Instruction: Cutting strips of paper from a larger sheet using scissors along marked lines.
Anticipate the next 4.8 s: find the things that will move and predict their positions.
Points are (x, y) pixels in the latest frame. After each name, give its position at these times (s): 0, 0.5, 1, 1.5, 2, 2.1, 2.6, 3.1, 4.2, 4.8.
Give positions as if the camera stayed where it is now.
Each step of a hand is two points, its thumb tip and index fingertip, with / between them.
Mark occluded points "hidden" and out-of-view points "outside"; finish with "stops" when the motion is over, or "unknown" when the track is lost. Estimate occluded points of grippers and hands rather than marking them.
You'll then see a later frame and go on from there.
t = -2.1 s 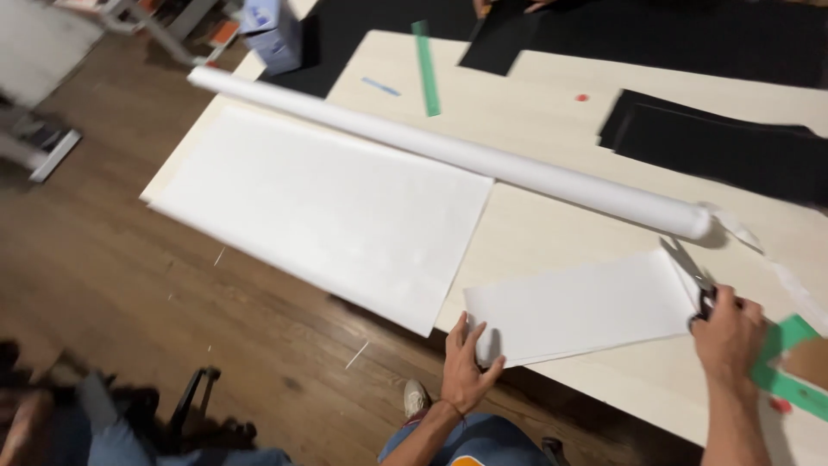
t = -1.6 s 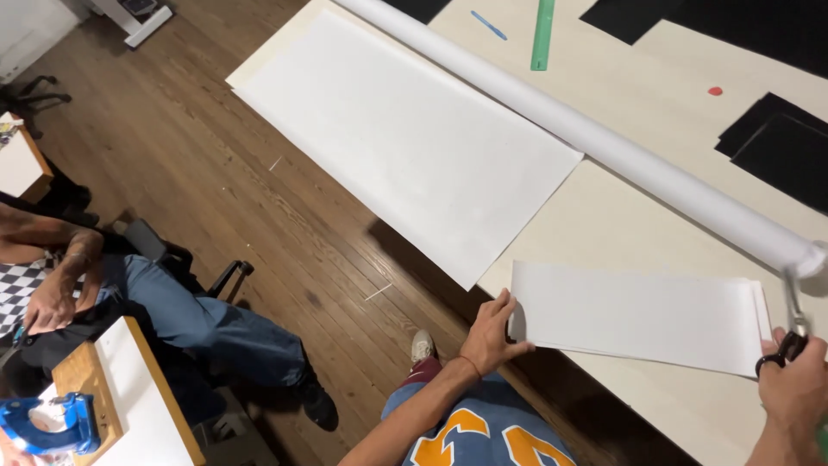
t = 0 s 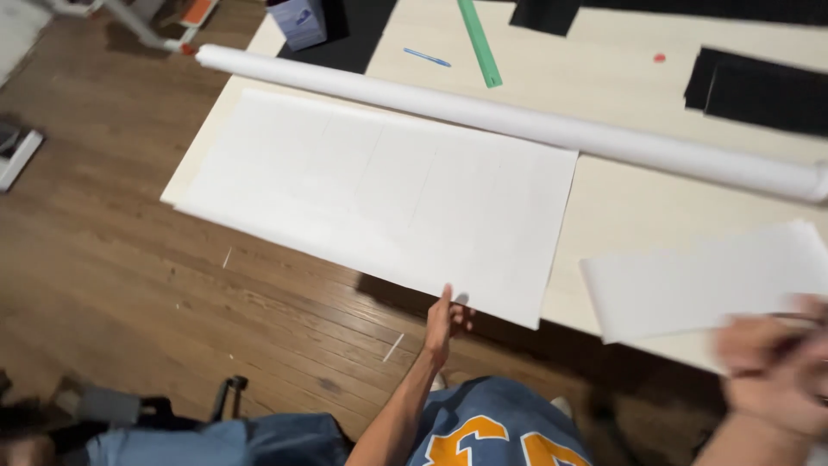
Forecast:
black-handled scissors: (789, 334) (459, 373) (454, 348) (452, 345) (451, 346) (452, 345) (449, 342) (454, 348) (457, 343) (462, 337)
large white sheet with marked lines: (382, 202) (363, 179) (366, 175) (357, 175) (349, 177) (348, 178) (348, 178) (347, 182) (353, 190) (355, 193)
left hand: (450, 284)/(461, 315) (455, 292)/(453, 308) (460, 308)/(458, 310) (458, 307)/(455, 315) (459, 307)/(455, 316) (460, 308)/(457, 317) (460, 308)/(457, 318) (461, 311)/(457, 320) (463, 321)/(458, 332) (464, 326)/(457, 336)
right hand: (789, 367)/(730, 316) (440, 390)/(442, 408) (433, 357)/(431, 370) (432, 354)/(433, 366) (431, 354)/(433, 367) (431, 355)/(433, 367) (427, 349)/(429, 364) (431, 357)/(434, 371) (436, 351)/(437, 366) (439, 344)/(442, 359)

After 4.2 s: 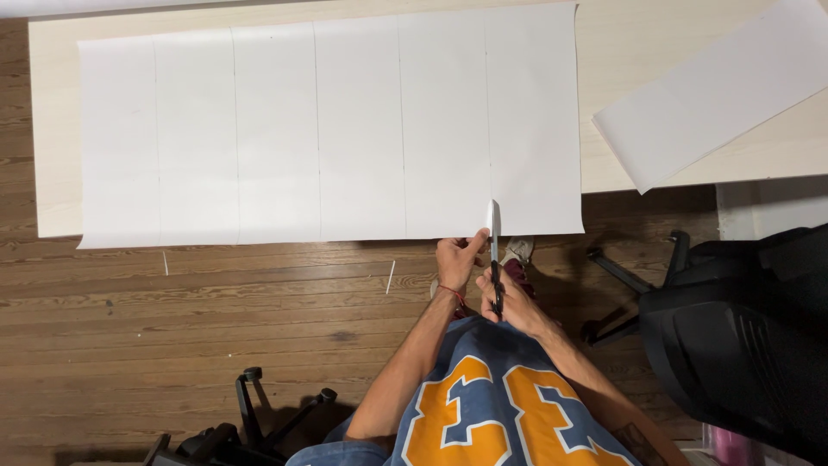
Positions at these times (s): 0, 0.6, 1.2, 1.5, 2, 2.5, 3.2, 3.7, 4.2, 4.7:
black-handled scissors: (494, 258) (497, 250) (496, 236) (494, 230) (496, 219) (498, 206) (497, 191) (495, 184) (494, 174) (496, 160)
large white sheet with marked lines: (331, 131) (332, 135) (329, 135) (330, 136) (331, 138) (329, 139) (331, 144) (331, 154) stops
left hand: (488, 232)/(485, 245) (488, 236)/(482, 249) (489, 240)/(482, 254) (487, 241)/(480, 256) (487, 242)/(481, 258) (487, 246)/(482, 260) (485, 254)/(480, 268) (487, 258)/(482, 271) (485, 262)/(480, 275) (484, 264)/(479, 277)
right hand: (478, 275)/(481, 287) (479, 267)/(483, 279) (480, 251)/(482, 265) (477, 242)/(482, 257) (480, 232)/(481, 248) (480, 217)/(482, 235) (478, 200)/(483, 219) (477, 191)/(479, 210) (476, 177)/(477, 204) (477, 163)/(476, 196)

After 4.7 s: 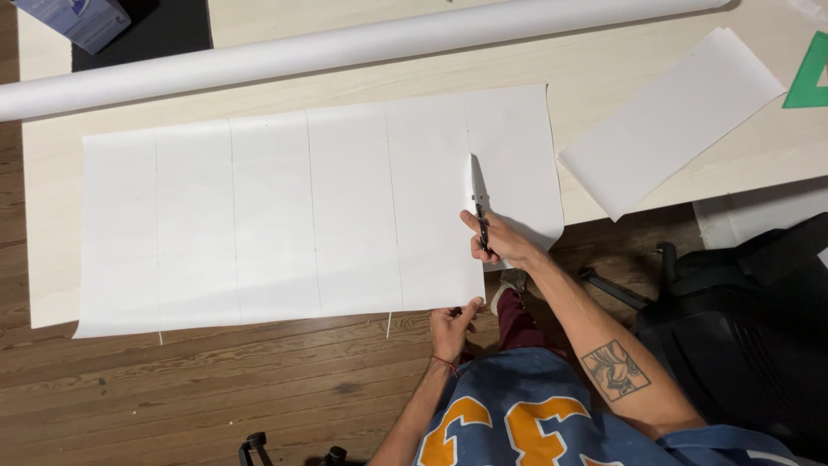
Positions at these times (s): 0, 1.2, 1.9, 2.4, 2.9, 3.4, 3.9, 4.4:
black-handled scissors: (477, 202) (476, 163) (474, 143) (474, 134) (503, 120) (601, 236) (661, 210) (689, 172)
large white sheet with marked lines: (320, 211) (321, 214) (321, 215) (306, 218) (290, 220) (289, 217) (272, 207) (259, 198)
left hand: (480, 300)/(477, 314) (485, 306)/(480, 322) (485, 310)/(482, 323) (485, 306)/(482, 322) (481, 285)/(476, 283) (473, 287)/(466, 273) (403, 245)/(374, 224) (546, 217)/(522, 194)
right hand: (460, 207)/(464, 237) (454, 160)/(477, 209) (453, 143)/(472, 187) (452, 135)/(468, 174) (481, 135)/(486, 150) (581, 248)/(569, 259) (618, 219)/(630, 220) (648, 195)/(665, 189)

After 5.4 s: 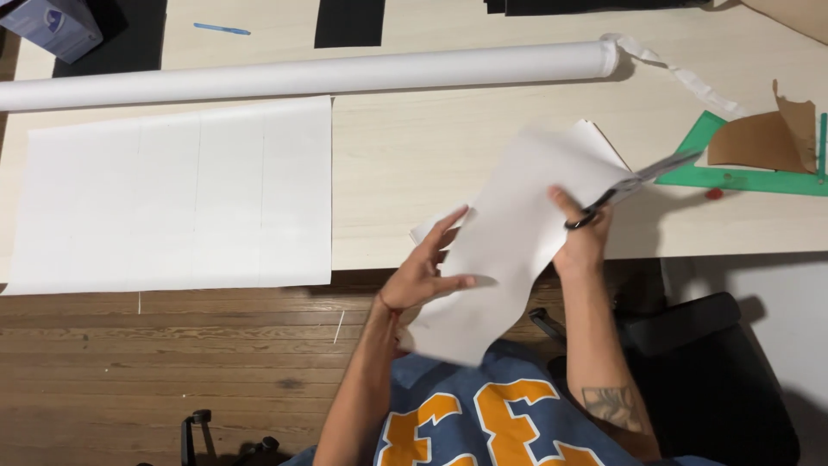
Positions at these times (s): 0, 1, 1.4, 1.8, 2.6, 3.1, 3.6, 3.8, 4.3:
black-handled scissors: (621, 189) (632, 185) (674, 178) (634, 152) (608, 175) (602, 176) (601, 176) (605, 179) (596, 180)
white paper strip: (507, 243) (534, 207) (531, 204) (521, 200) (493, 206) (482, 210) stops
left hand: (476, 290)/(471, 212) (495, 299)/(476, 226) (485, 292)/(471, 219) (489, 281)/(466, 220) (503, 229)/(494, 182) (554, 236)/(550, 160) (557, 236)/(550, 162) stops
right hand: (549, 186)/(580, 180) (582, 186)/(615, 192) (620, 186)/(664, 175) (606, 181)/(633, 162) (600, 219)/(624, 181) (592, 212)/(615, 182) (587, 214)/(610, 177) (588, 213)/(612, 181) (589, 210)/(605, 181)

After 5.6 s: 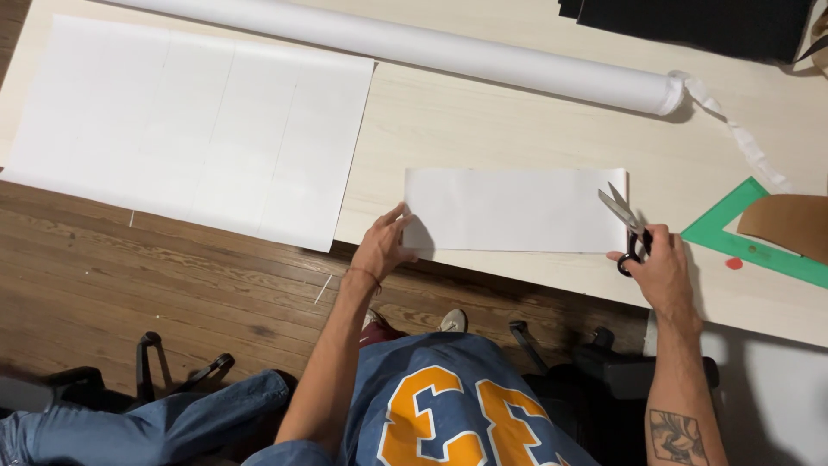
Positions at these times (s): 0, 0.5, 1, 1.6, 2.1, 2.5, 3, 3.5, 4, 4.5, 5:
black-handled scissors: (634, 225) (769, 225) (498, 264) (249, 299) (271, 297) (278, 290) (274, 288) (278, 290) (283, 291) (279, 287) (280, 283)
large white sheet with marked lines: (194, 126) (194, 126) (194, 126) (228, 138) (220, 134) (221, 136) (224, 137) (223, 136) (225, 137) (226, 140) (231, 142)
left hand: (413, 258)/(412, 214) (421, 239)/(424, 206) (290, 252)/(300, 275) (272, 234)/(263, 263) (270, 243)/(269, 254) (281, 249)/(282, 256) (282, 251)/(285, 257) (282, 252)/(282, 261) (285, 254)/(283, 266) (288, 257)/(285, 269) (294, 262)/(291, 273)
right hand: (610, 254)/(645, 233) (742, 217)/(740, 221) unknown

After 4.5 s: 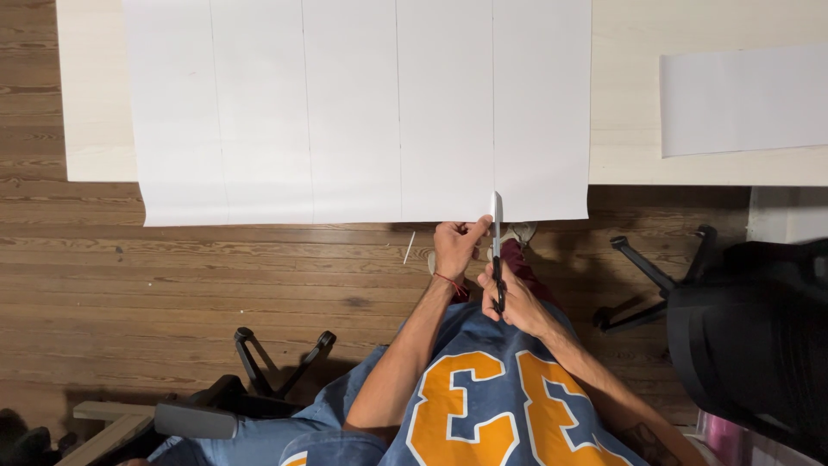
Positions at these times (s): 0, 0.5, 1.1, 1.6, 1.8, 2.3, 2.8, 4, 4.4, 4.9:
black-handled scissors: (497, 254) (499, 248) (501, 241) (502, 234) (502, 231) (502, 219) (499, 211) (495, 174) (494, 166) (496, 148)
large white sheet with marked lines: (357, 96) (359, 98) (361, 100) (362, 101) (363, 102) (361, 103) (359, 107) (355, 113) stops
left hand: (489, 219)/(486, 233) (489, 222)/(486, 236) (492, 222)/(489, 235) (492, 228)/(489, 240) (492, 230)/(487, 242) (489, 229)/(484, 242) (487, 229)/(482, 241) (483, 234)/(479, 249) stops
right hand: (480, 273)/(483, 280) (481, 267)/(485, 275) (484, 258)/(488, 269) (487, 250)/(488, 263) (486, 247)/(488, 259) (485, 233)/(486, 247) (484, 223)/(485, 238) (478, 186)/(481, 202) (476, 177)/(480, 193) (478, 157)/(482, 178)

